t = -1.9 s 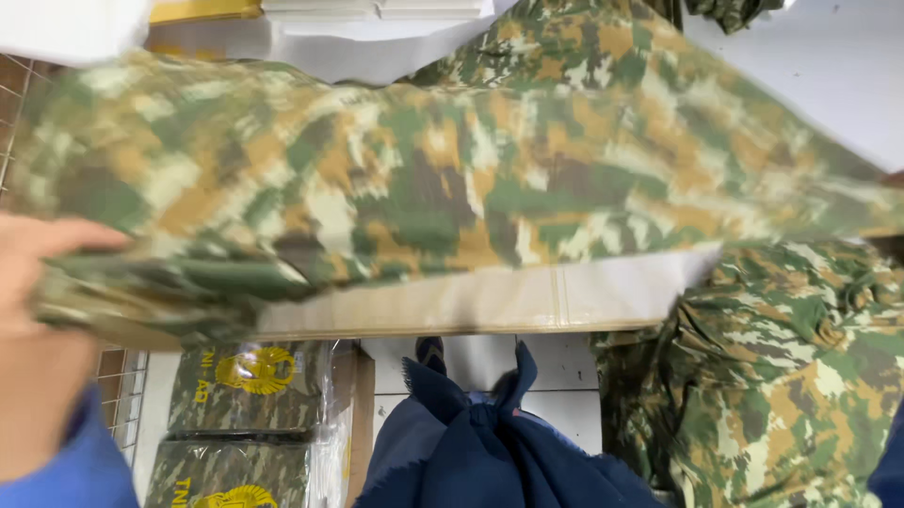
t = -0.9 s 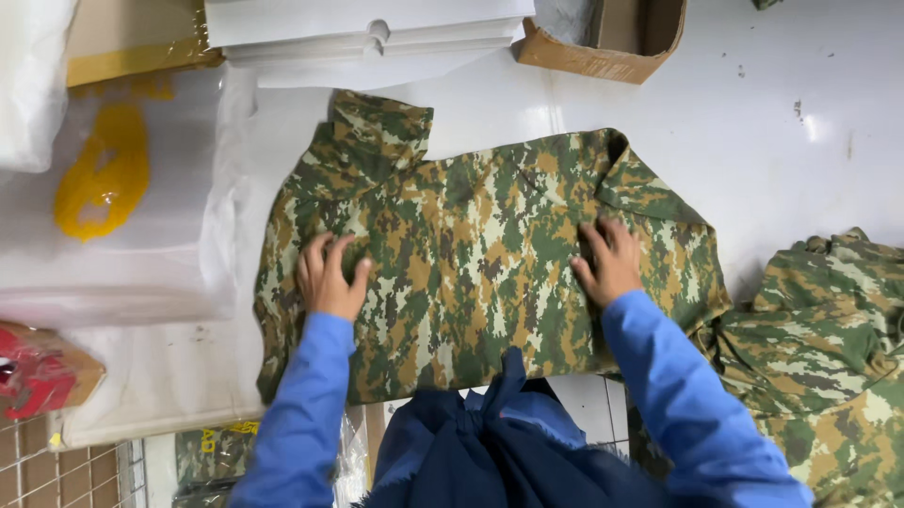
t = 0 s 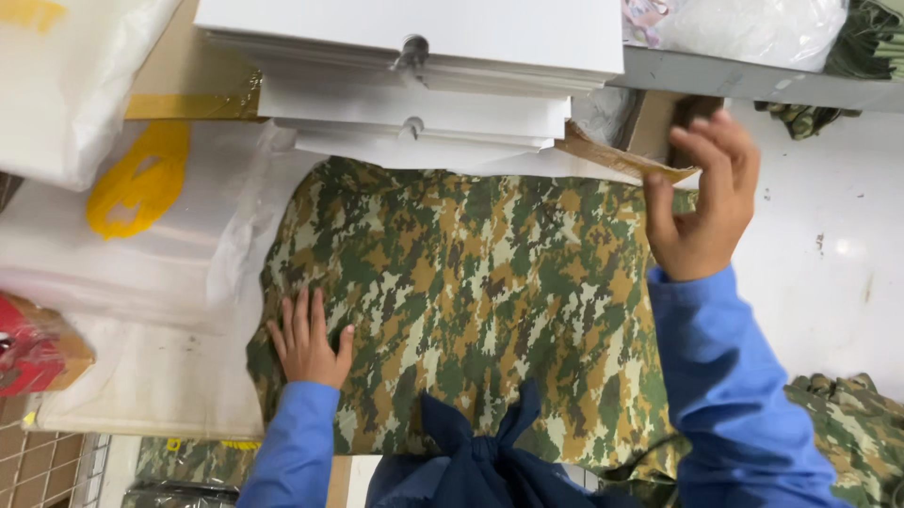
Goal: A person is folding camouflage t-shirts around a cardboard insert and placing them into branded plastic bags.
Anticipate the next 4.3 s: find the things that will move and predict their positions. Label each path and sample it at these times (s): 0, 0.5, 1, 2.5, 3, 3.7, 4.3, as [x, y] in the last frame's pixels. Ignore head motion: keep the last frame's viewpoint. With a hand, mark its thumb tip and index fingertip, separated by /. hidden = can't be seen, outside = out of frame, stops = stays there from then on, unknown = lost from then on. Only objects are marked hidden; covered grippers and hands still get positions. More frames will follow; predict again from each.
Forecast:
camouflage t-shirt: [494, 303] [422, 358] [351, 419] [351, 419] [379, 292] [478, 367] [536, 369]
white cardboard insert: [424, 21] [509, 19] hidden [383, 326] [369, 341] [455, 371] [473, 372]
left hand: [353, 335]/[320, 298] [350, 358]/[310, 324] [322, 369]/[301, 336] [310, 327]/[292, 299] [331, 317]/[312, 277] [314, 318]/[326, 325] [311, 322]/[324, 326]
right hand: [651, 179]/[667, 148] [560, 43]/[608, 38] unknown

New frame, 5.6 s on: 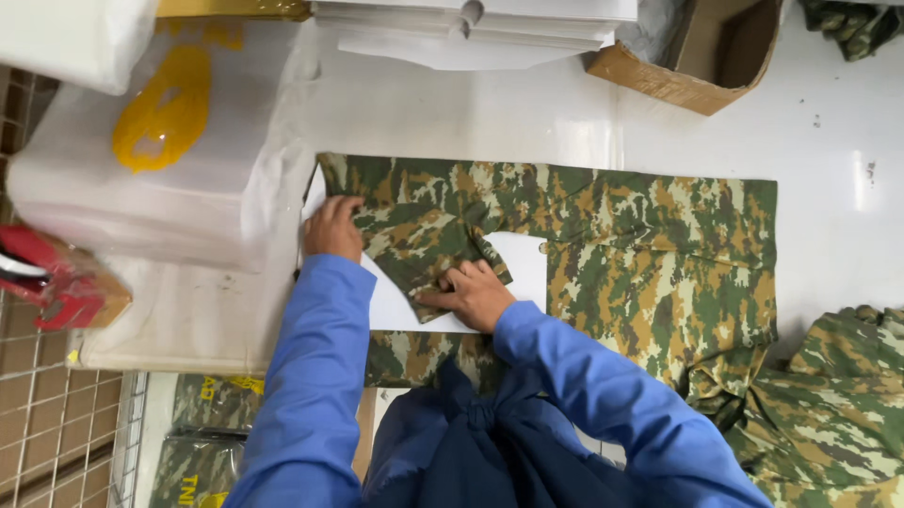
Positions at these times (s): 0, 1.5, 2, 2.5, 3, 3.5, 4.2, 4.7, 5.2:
camouflage t-shirt: [565, 261] [557, 270] [540, 266] [536, 256] [557, 247] [557, 239] [571, 237] [574, 227] [583, 212]
left hand: [351, 225]/[362, 208] [480, 318]/[492, 260] [477, 314]/[460, 294] [463, 281]/[457, 272] [502, 278]/[484, 248] [381, 232]/[373, 238] [385, 248]/[369, 240] [388, 248]/[368, 243] [386, 242]/[370, 234]
right hand: [444, 301]/[416, 302] [713, 414]/[734, 422] [721, 406]/[701, 417] [707, 282]/[747, 266] [761, 263]/[768, 272] [583, 253]/[594, 230] [448, 186]/[457, 171] [652, 29]/outside [477, 169]/[472, 166]

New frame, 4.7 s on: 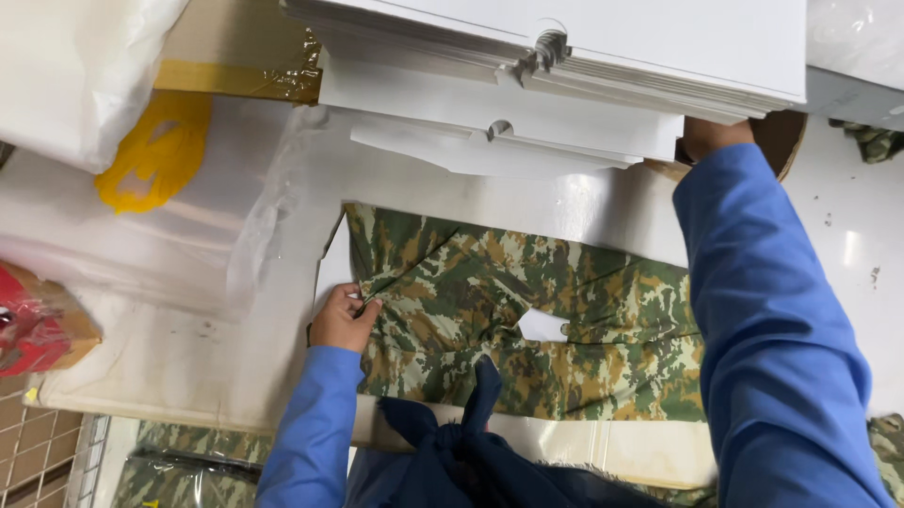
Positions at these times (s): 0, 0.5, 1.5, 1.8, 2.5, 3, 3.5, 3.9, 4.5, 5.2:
camouflage t-shirt: [572, 310] [560, 312] [498, 333] [518, 340] [585, 353] [449, 349] [449, 334] [444, 310] [464, 415] [483, 352]
white cardboard insert: [336, 261] [336, 261] [336, 261] [336, 261] [337, 269] [438, 206] [448, 202] [457, 185] hidden hidden
small clear plastic clip: hidden [464, 258] [355, 301] [365, 298] [378, 267] hidden hidden hidden hidden hidden
left hand: [379, 311]/[359, 301] [378, 305]/[361, 292] [371, 314]/[358, 295] [359, 314]/[341, 292] [540, 400]/[558, 351] [412, 388]/[418, 374] [408, 253]/[401, 234] [392, 217]/[364, 207] outside [390, 339]/[356, 314]
right hand: [672, 121]/[680, 91] [480, 253]/[475, 251] [355, 296]/[349, 306] [435, 288]/[422, 278] [790, 400]/[783, 352] [472, 257]/[484, 240] [525, 209]/[535, 205] [521, 214]/[530, 192] [667, 378]/[691, 344] [477, 330]/[475, 293]

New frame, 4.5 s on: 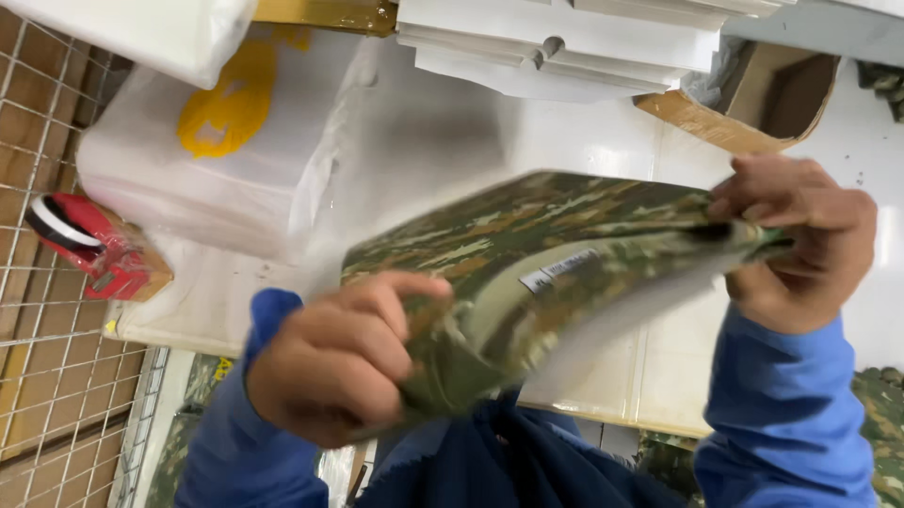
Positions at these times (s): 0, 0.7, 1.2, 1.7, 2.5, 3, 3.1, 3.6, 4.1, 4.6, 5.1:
camouflage t-shirt: [544, 261] [532, 278] [584, 291] [584, 291] [584, 291] [584, 291] [584, 291] [605, 316] [575, 337] [596, 323] [582, 287]
clear plastic bag with yellow logo: [223, 113] [223, 113] [217, 119] [326, 130] [350, 169] [360, 168] [355, 156] [419, 164] [430, 165] [446, 157] [443, 159]
left hand: [425, 387]/[397, 400] [438, 282]/[407, 260] [261, 191]/[254, 194] [390, 143]/[388, 149] [400, 246]/[404, 254] [354, 222]/[358, 221] [359, 211]/[352, 208] [457, 254]/[463, 245] [463, 282]/[469, 253] [446, 278]/[421, 278] [468, 294]/[459, 299]
right hand: [721, 246]/[744, 214] [520, 277]/[518, 240] [578, 292]/[578, 252] [407, 264]/[432, 217] [437, 251]/[443, 248] [432, 250]/[444, 271] [428, 259]/[435, 254] [634, 237]/[636, 230] [582, 242]/[583, 240] [485, 350]/[476, 303] [471, 307]/[462, 274]

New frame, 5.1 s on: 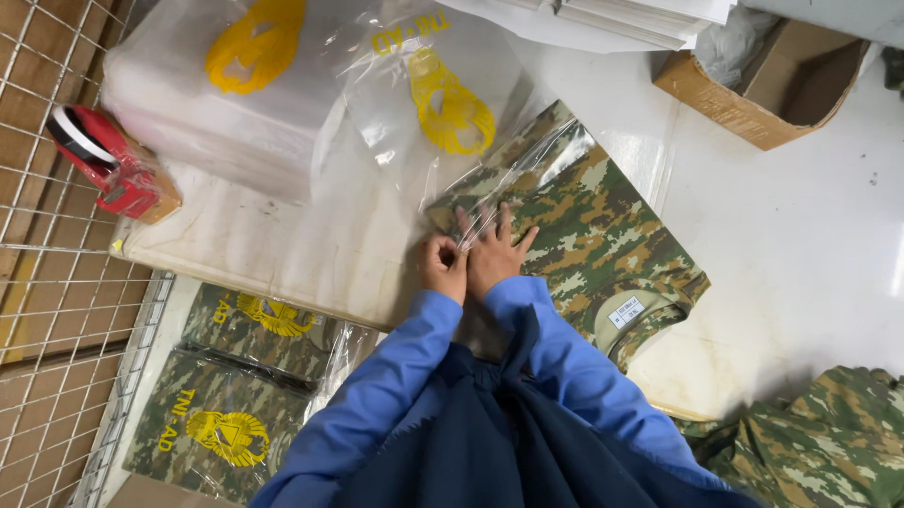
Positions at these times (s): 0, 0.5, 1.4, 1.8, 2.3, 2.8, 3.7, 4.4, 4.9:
camouflage t-shirt: [572, 233] [499, 242] [490, 243] [490, 243] [496, 230] [488, 217] [191, 474] [208, 427] [208, 427]
clear plastic bag with yellow logo: [452, 113] [472, 91] [497, 118] [484, 150] [495, 216] [492, 232] [196, 475] [211, 440] [211, 440]
camouflage t-shirt: [826, 452] [826, 452] [826, 452] [826, 452] [826, 452] [826, 452] [826, 452] [826, 452] outside
left hand: [463, 249]/[454, 252] [434, 167]/[424, 170] [420, 238]/[417, 241] [419, 273]/[408, 276] [412, 346]/[402, 351] [429, 375]/[413, 351] outside [318, 449]/[301, 427] [701, 483]/[704, 450]
right hand: [465, 262]/[459, 228] [584, 159]/[591, 158] [588, 240]/[594, 239] [580, 264]/[582, 262] [578, 351]/[582, 353] [609, 377]/[600, 337] [285, 428]/[261, 409] [472, 428]/[469, 409] outside

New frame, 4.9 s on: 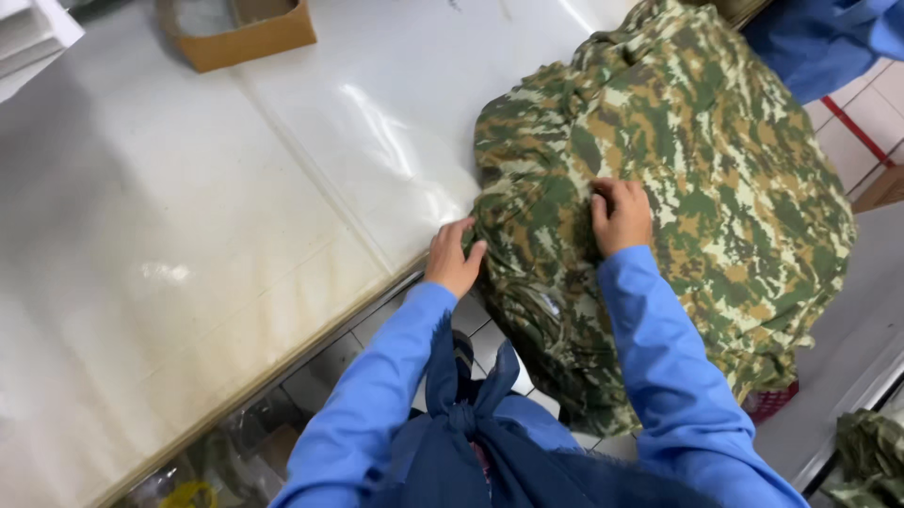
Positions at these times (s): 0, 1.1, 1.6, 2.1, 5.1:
camouflage t-shirt: [692, 198] [467, 157] [218, 123] [222, 233] [139, 277]
left hand: [477, 247]/[467, 229] [215, 51]/outside outside [98, 431]/[100, 412] [154, 368]/[116, 355]
right hand: [595, 201]/[598, 185] [712, 144]/[708, 116] unknown

